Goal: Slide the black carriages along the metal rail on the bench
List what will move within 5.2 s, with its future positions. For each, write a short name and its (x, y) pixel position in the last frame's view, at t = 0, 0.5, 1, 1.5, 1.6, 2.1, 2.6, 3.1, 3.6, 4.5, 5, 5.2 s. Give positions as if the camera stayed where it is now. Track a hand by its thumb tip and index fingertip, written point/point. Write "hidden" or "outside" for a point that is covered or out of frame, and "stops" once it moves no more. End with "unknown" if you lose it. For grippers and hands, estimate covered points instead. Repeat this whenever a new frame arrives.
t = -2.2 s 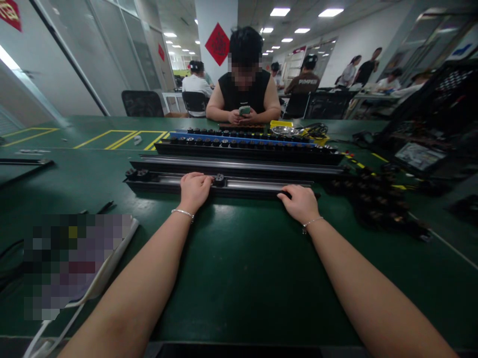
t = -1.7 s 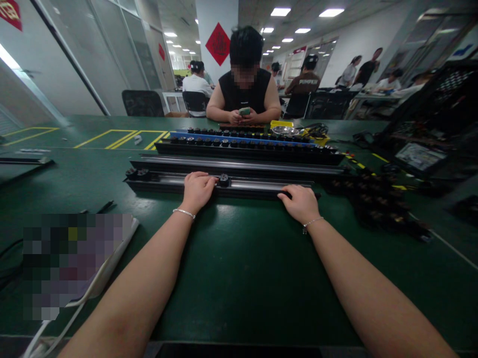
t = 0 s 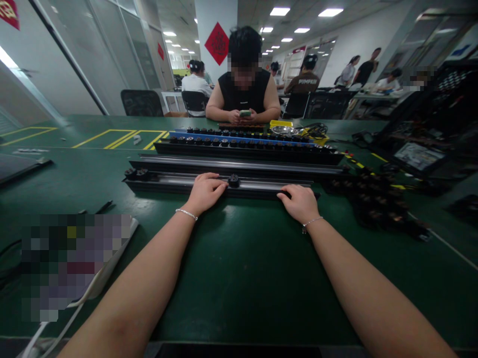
small black carriage: (234, 180) (237, 180) (238, 180) (242, 180) (243, 180) (244, 181) (248, 180) (250, 181) (251, 181) (258, 182) (262, 182) (263, 181)
left hand: (225, 184)/(228, 185) (227, 188)/(231, 186) (228, 190)/(232, 186) (233, 194)/(237, 186) (233, 195)/(239, 186) (234, 197)/(239, 186) (233, 199)/(239, 186) (233, 199)/(239, 187) (234, 198)/(238, 187) (234, 197)/(238, 186) (234, 193)/(238, 186) (232, 193)/(238, 186)
right hand: (280, 193)/(279, 193) (279, 193)/(279, 193) (279, 193)/(279, 193) (279, 194)/(280, 193) (279, 193)/(279, 192) (261, 191)/(259, 187) (242, 181)/(247, 178) (245, 183)/(249, 179) (248, 183)/(251, 181) (254, 183)/(257, 181) (259, 182)/(261, 181) (259, 183)/(261, 181)

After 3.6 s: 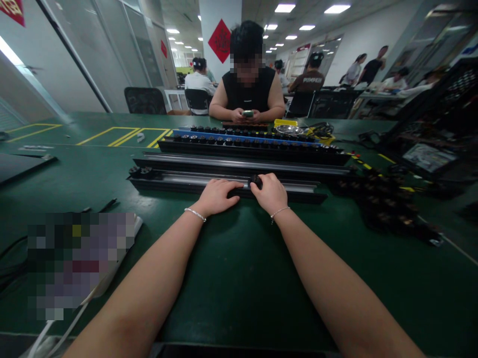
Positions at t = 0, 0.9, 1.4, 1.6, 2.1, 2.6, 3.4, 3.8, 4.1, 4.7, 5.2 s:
small black carriage: (256, 181) (263, 182) (267, 182) (268, 181) (270, 182) (274, 183) (281, 183) (285, 183) (288, 183) (293, 183) (297, 183)
right hand: (253, 183)/(256, 181) (259, 183)/(261, 181) (264, 182)/(265, 181) (264, 183)/(266, 181) (267, 183)/(269, 183) (270, 184)/(272, 184) (277, 184)/(279, 183) (281, 184)/(282, 184) (284, 185)/(286, 183) (287, 184)/(291, 182) (292, 184)/(296, 182)

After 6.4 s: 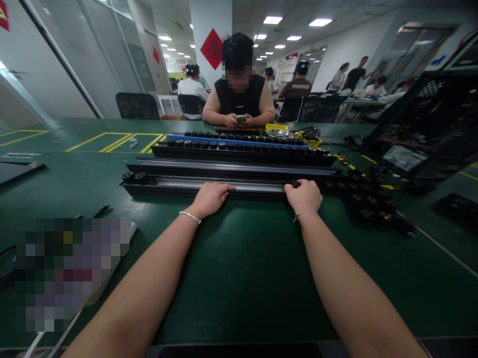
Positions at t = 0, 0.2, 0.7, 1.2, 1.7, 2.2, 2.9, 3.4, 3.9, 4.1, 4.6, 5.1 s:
small black carriage: (297, 185) (298, 185) (302, 185) (307, 185) (310, 184) (317, 186) (330, 193) (340, 195) hidden hidden hidden hidden
small black carriage: (139, 176) (139, 176) (139, 176) (139, 176) (139, 176) (139, 176) (139, 176) (139, 176) (142, 177) (144, 177) (147, 178) (149, 177)
left hand: (228, 193)/(234, 188) (227, 193)/(235, 188) (227, 192)/(234, 188) (227, 193)/(235, 188) (228, 192)/(234, 188) (228, 192)/(234, 188) (228, 193)/(234, 188) (228, 193)/(233, 188) (172, 178)/(163, 170) (163, 180)/(154, 176) (159, 182)/(154, 177) (163, 182)/(160, 178)
right hand: (290, 185)/(294, 184) (292, 186)/(297, 184) (296, 186)/(301, 184) (300, 185)/(306, 184) (304, 186)/(310, 184) (309, 186)/(316, 185) (322, 197)/(330, 195) (332, 199)/(342, 195) (323, 189)/(327, 181) (297, 189)/(295, 187) (287, 195)/(289, 194) (287, 194)/(289, 195)

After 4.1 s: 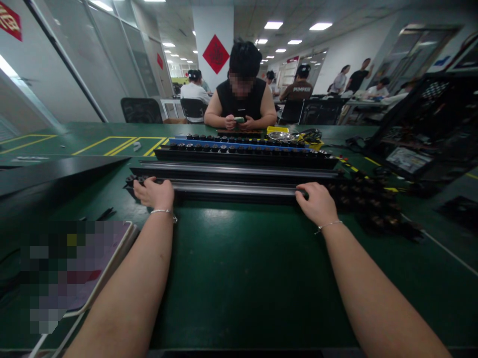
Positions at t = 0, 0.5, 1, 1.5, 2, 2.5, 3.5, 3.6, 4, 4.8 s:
small black carriage: (147, 181) (149, 181) (151, 181) (155, 181) (161, 182) (169, 182) (174, 181) (175, 181) (178, 181) (187, 181)
left hand: (165, 183)/(156, 179) (161, 185)/(156, 180) (165, 185)/(162, 181) (161, 184)/(150, 182) (167, 184)/(158, 182) (174, 182)/(167, 181) (179, 183)/(171, 181) (180, 182)/(172, 181) (183, 183)/(175, 181) (192, 182)/(185, 183)
right hand: (298, 192)/(296, 189) (289, 198)/(290, 197) stops

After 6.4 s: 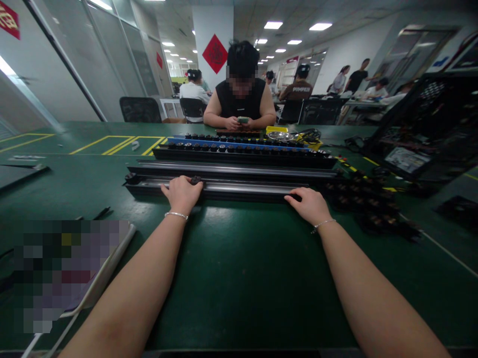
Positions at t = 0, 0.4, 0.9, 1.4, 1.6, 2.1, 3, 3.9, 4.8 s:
small black carriage: (196, 181) (197, 181) (199, 182) (201, 181) (203, 181) (206, 182) (215, 182) (220, 182) (225, 183)
left hand: (201, 183)/(193, 183) (203, 183)/(194, 183) (205, 183)/(196, 184) (206, 182)/(199, 185) (208, 183)/(200, 184) (209, 183)/(203, 184) (215, 185)/(211, 182) (216, 186)/(215, 183) (218, 190)/(217, 186)

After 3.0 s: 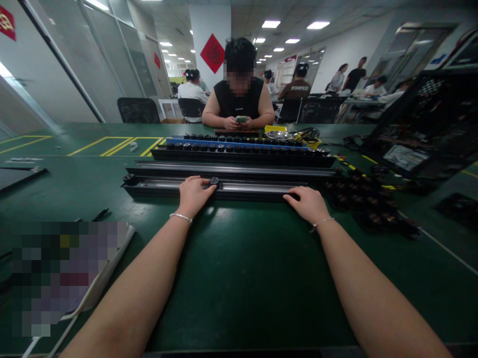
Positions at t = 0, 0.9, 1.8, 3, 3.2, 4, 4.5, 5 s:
small black carriage: (214, 182) (219, 182) (224, 183) (230, 184) (232, 184) (237, 184) (240, 184) (244, 185)
left hand: (214, 185)/(210, 183) (215, 187)/(214, 183) (217, 190)/(216, 186) (221, 194)/(223, 190) (222, 196)/(223, 190) (221, 200)/(228, 190) stops
right hand: (285, 195)/(287, 195) (285, 195)/(286, 196) (285, 195)/(287, 195) (285, 195)/(286, 195) (285, 196)/(285, 195) (244, 194)/(247, 185) (236, 186)/(241, 182) (241, 185)/(243, 183)

